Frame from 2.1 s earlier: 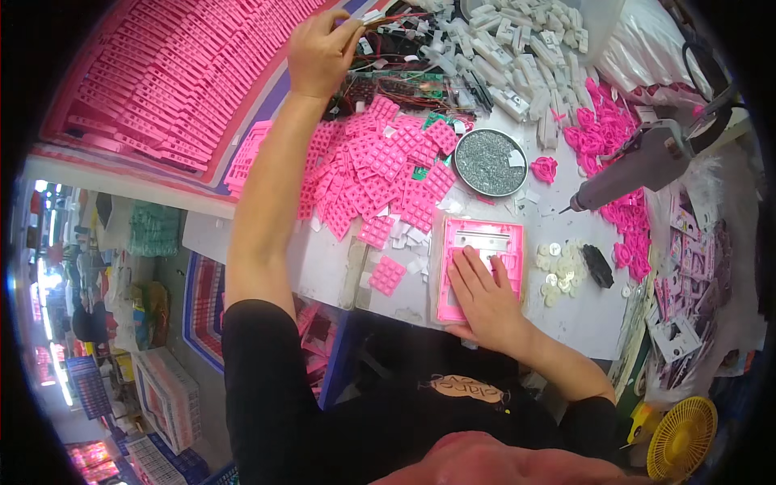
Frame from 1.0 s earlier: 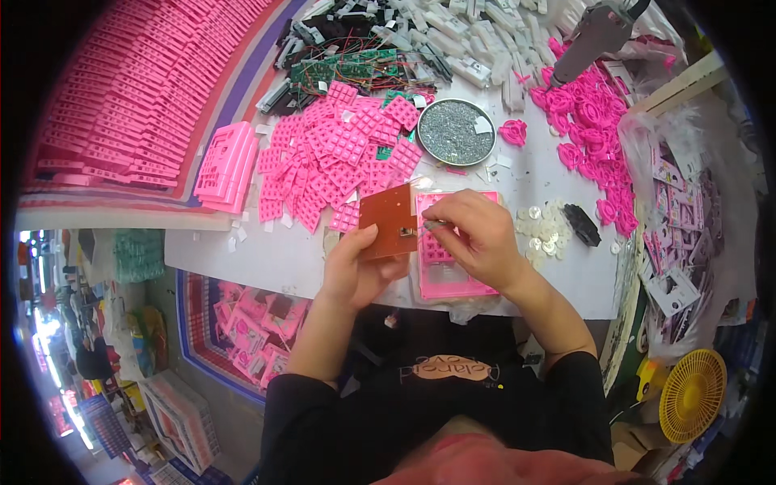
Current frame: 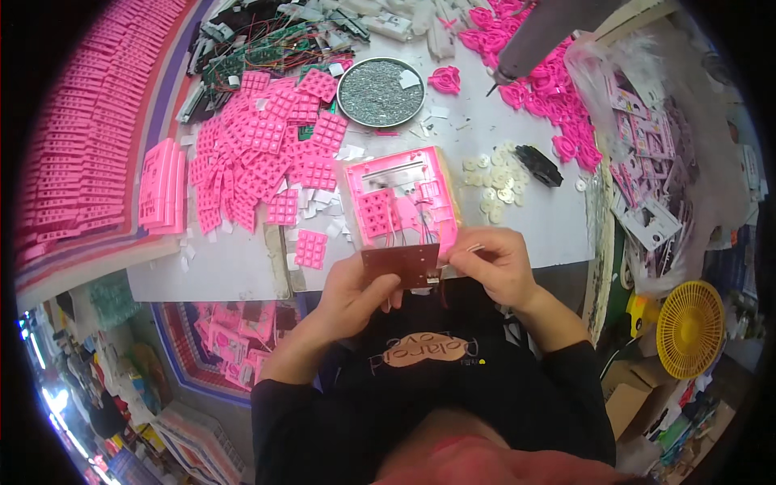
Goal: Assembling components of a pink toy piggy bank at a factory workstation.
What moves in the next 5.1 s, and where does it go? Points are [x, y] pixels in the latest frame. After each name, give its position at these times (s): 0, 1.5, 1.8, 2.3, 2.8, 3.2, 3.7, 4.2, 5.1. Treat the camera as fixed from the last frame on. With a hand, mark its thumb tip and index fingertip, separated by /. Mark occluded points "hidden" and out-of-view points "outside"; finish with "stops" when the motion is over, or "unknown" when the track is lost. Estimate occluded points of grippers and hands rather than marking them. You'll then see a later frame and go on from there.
brown circuit board with wires: [401, 266] [421, 245] [383, 216] [410, 273] [382, 216] [381, 213] [376, 209] stops
left hand: [397, 281]/[411, 268] [401, 283]/[401, 212] [339, 239]/[330, 203] [356, 272]/[356, 245] [397, 302]/[419, 273] [382, 298]/[366, 266] [398, 286]/[388, 238] [392, 99]/[387, 94] [387, 230]/[383, 226]
right hand: [451, 266]/[446, 259] [439, 240]/[411, 219] [394, 207]/[375, 186] [423, 260]/[404, 244] [394, 207]/[378, 191] [392, 206]/[379, 177] [402, 246]/[389, 214] [397, 247]/[387, 210] [455, 188]/[431, 141]

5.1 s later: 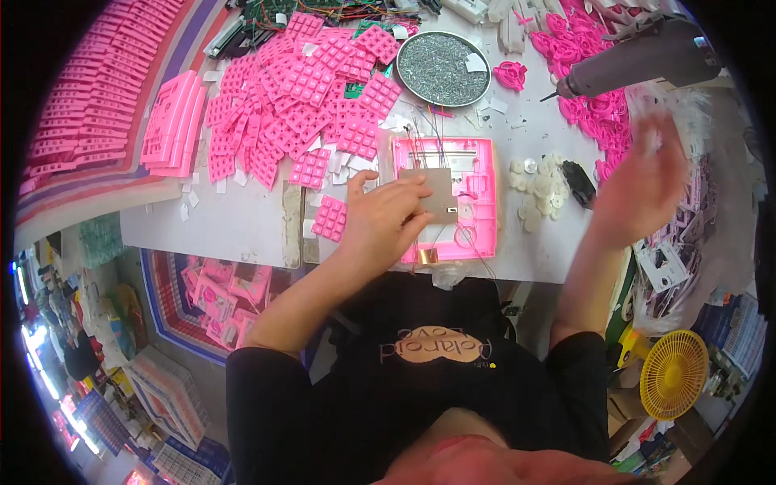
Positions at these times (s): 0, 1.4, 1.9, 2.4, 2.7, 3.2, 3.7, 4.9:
gray electric screwdriver: [640, 61] [577, 176] [550, 163] [594, 199] [563, 195] [538, 247] [582, 221] [582, 123]
left hand: [426, 214]/[424, 208] [434, 217]/[427, 218] [433, 218]/[433, 213] [449, 200]/[450, 189] [429, 71]/[425, 70] [445, 68]/[436, 67] [423, 224]/[418, 218] [430, 262]/[435, 252]
right hand: [517, 191]/[507, 136] [473, 171]/[487, 144] [450, 174]/[463, 148] [497, 203]/[500, 157] [460, 209]/[467, 171] [426, 240]/[437, 226] [454, 237]/[454, 191] [444, 175]/[456, 93]

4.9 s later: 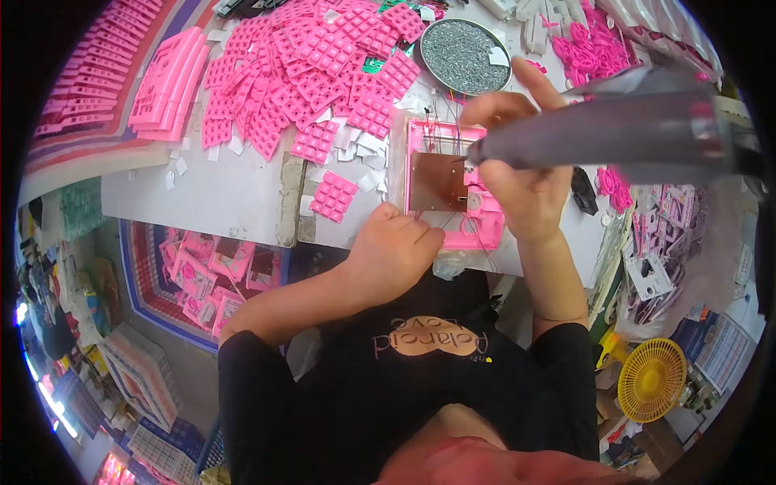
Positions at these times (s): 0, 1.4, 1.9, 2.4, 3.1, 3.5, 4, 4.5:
gray electric screwdriver: [600, 131] [665, 83] stops
left hand: [429, 252]/[435, 242] [416, 212]/[423, 196] [420, 215]/[418, 206] [418, 218]/[419, 206] [422, 216]/[421, 208] [422, 214]/[425, 207] [425, 211]/[429, 199] [422, 220]/[426, 209]
right hand: [469, 166]/[490, 83] [440, 209]/[437, 190] [444, 209]/[440, 189] [444, 208]/[441, 188] [447, 217]/[445, 205] [442, 217]/[446, 207] [443, 230]/[440, 218] [441, 237]/[437, 222]

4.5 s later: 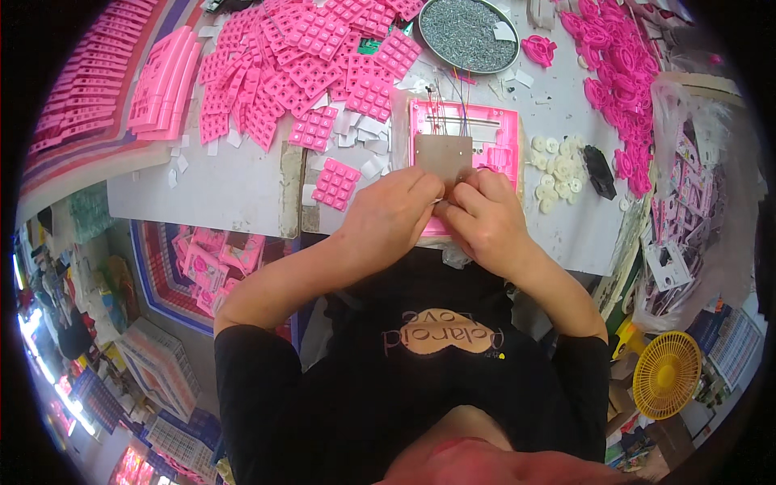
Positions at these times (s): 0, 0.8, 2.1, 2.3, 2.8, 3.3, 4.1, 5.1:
left hand: [429, 205]/[433, 193] [382, 196]/[392, 178] [455, 221]/[460, 205] [461, 235]/[468, 216] [472, 228]/[480, 218] [492, 230]/[491, 222] [455, 246]/[476, 235] [437, 105]/[428, 92]
right hand: [450, 222]/[445, 207] [448, 228]/[438, 200] [474, 225]/[477, 204] [495, 237]/[499, 228] [505, 239]/[510, 235] [478, 268]/[479, 261] [505, 240]/[501, 226] [452, 166]/[452, 157]

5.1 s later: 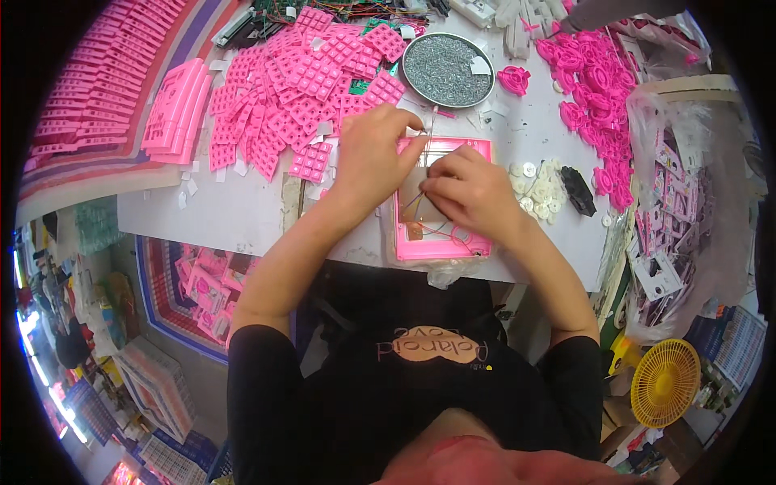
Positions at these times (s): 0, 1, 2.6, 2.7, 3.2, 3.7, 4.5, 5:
left hand: [420, 139]/[412, 128] [425, 175]/[424, 172] [445, 162]/[439, 156] [445, 161]/[439, 156] [447, 163]/[439, 159] [446, 163]/[443, 158] [432, 153]/[433, 135] [437, 163]/[437, 134]
right hand: [434, 194]/[434, 186] [450, 152]/[454, 145] [461, 180]/[469, 172] [460, 179]/[466, 171] [472, 201]/[463, 190] [458, 194]/[457, 177] [457, 171]/[456, 155] [446, 158]/[451, 154]

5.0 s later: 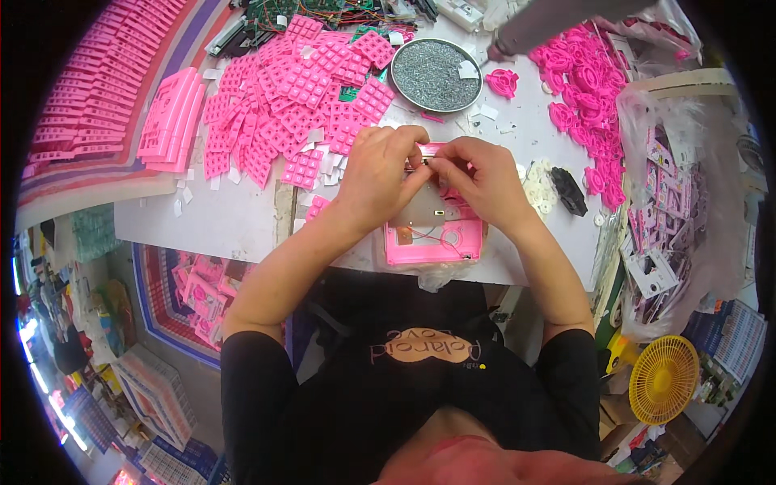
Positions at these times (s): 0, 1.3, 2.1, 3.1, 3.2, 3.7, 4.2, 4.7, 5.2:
translucent white plastic bracket: hidden hidden hidden [420, 197] [420, 199] [407, 209] [403, 207] [408, 205] [410, 203]
left hand: [426, 169]/[425, 140] [422, 178]/[425, 173] [410, 171]/[407, 169] [392, 191]/[401, 181] [391, 195]/[402, 183] [401, 193]/[398, 187] [401, 193]/[393, 189] [404, 187]/[398, 179] [401, 194]/[392, 188]
right hand: [434, 163]/[439, 159] [449, 195]/[442, 161] [518, 57]/[534, 46] [450, 216]/[426, 180] [450, 218]/[425, 186] [440, 222]/[417, 193] [427, 228]/[419, 192] [440, 224]/[425, 189] [442, 221]/[423, 186]

